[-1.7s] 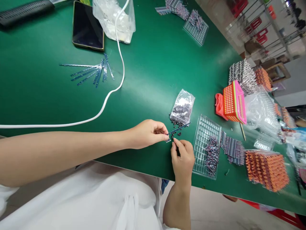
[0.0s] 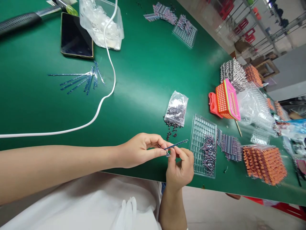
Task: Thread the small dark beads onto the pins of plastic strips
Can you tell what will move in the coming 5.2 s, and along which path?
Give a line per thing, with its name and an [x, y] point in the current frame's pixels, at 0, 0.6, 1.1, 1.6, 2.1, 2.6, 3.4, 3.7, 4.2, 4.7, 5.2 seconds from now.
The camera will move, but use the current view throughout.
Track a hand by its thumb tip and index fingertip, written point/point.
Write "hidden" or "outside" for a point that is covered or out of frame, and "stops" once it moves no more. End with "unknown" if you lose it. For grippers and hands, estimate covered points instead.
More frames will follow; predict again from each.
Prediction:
long blue plastic strip: [176, 144] [179, 153] [177, 139] [177, 138] [177, 138] [177, 138] [177, 138] [176, 138] [176, 138] [176, 138] [174, 136]
right hand: [173, 150]/[174, 148] [171, 150]/[171, 147] [172, 153]/[171, 152] [172, 153]/[170, 153] [171, 153]/[170, 153] [171, 153]/[170, 153] [171, 153]/[170, 153] [171, 153]/[169, 153] [170, 153]/[169, 153] stops

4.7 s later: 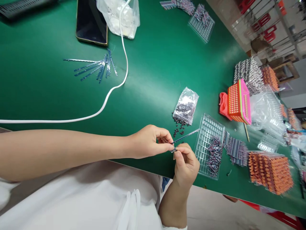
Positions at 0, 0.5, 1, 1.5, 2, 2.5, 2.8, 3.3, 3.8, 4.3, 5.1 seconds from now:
long blue plastic strip: [185, 136] [184, 134] [184, 138] [183, 143] [182, 143] [183, 139] [185, 137] [182, 145] [182, 145] [183, 146] [180, 126]
short beaded plastic strip: hidden hidden hidden hidden hidden hidden [173, 147] [170, 149] [170, 151] [172, 152] [212, 147]
left hand: [174, 148]/[171, 149] [175, 150]/[171, 150] [173, 150]/[169, 151] [171, 152]/[167, 155] [170, 152]/[166, 156] [172, 150]/[167, 153] [173, 148]/[173, 147] [171, 149]/[168, 152] [172, 153]/[166, 154] [171, 155]/[166, 155] [175, 136]/[169, 136]
right hand: [176, 151]/[175, 152] [177, 151]/[175, 152] [174, 153]/[173, 153] [170, 155]/[171, 152] [169, 155]/[170, 152] [172, 151]/[171, 151] [175, 149]/[175, 148] [174, 153]/[172, 152] [173, 155]/[171, 155] [178, 155]/[175, 155] [210, 151]/[209, 146]

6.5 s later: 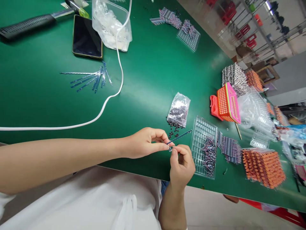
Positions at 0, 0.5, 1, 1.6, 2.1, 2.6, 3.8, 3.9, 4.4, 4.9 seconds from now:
long blue plastic strip: [179, 137] [180, 141] [181, 147] [182, 150] [180, 137] [179, 137] [179, 136] [179, 136] [177, 136] [175, 135]
left hand: [169, 148]/[168, 147] [170, 152]/[170, 150] [169, 152]/[168, 152] [169, 153]/[169, 155] [170, 148]/[169, 148] [171, 148]/[168, 148] [170, 150]/[166, 150] [169, 150]/[165, 150] stops
right hand: [175, 150]/[173, 151] [175, 151]/[176, 149] [174, 151]/[177, 150] [175, 151]/[175, 150] [174, 152]/[174, 149] [174, 152]/[173, 151] [172, 152]/[171, 152] stops

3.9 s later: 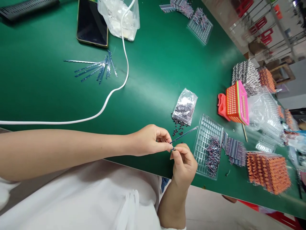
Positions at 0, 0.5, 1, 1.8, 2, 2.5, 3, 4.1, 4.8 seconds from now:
left hand: [174, 148]/[169, 148] [172, 150]/[168, 150] [173, 149]/[168, 148] [173, 149]/[168, 147] [173, 149]/[168, 147] [172, 150]/[168, 150] [171, 154]/[167, 153] [170, 153]/[164, 154] [172, 150]/[166, 151]
right hand: [175, 150]/[174, 151] [173, 152]/[173, 151] [174, 150]/[173, 149] [175, 150]/[173, 150] [174, 150]/[173, 149] [173, 152]/[172, 152] [170, 154]/[172, 153] [169, 153]/[171, 153] [171, 150]/[172, 150]

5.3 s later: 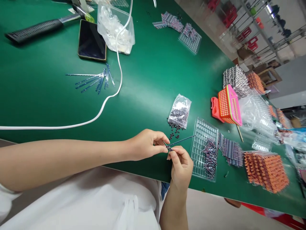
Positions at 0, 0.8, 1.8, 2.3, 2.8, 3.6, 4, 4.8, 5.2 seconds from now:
long blue plastic strip: [182, 141] [181, 141] [176, 130] [178, 128] [182, 137] [183, 141] stops
short beaded plastic strip: [168, 148] [182, 150] hidden hidden hidden hidden hidden hidden hidden
left hand: [168, 151]/[169, 148] [170, 149]/[164, 151] [169, 139]/[165, 139] [169, 139]/[165, 140] [171, 149]/[169, 148] [170, 150]/[170, 150] stops
right hand: [172, 151]/[171, 151] [191, 157]/[188, 156] [173, 146]/[170, 139] [171, 146]/[168, 145] [175, 151]/[174, 151] [174, 151]/[175, 148] [173, 150]/[176, 149] [172, 150]/[173, 147] [172, 150]/[173, 148]

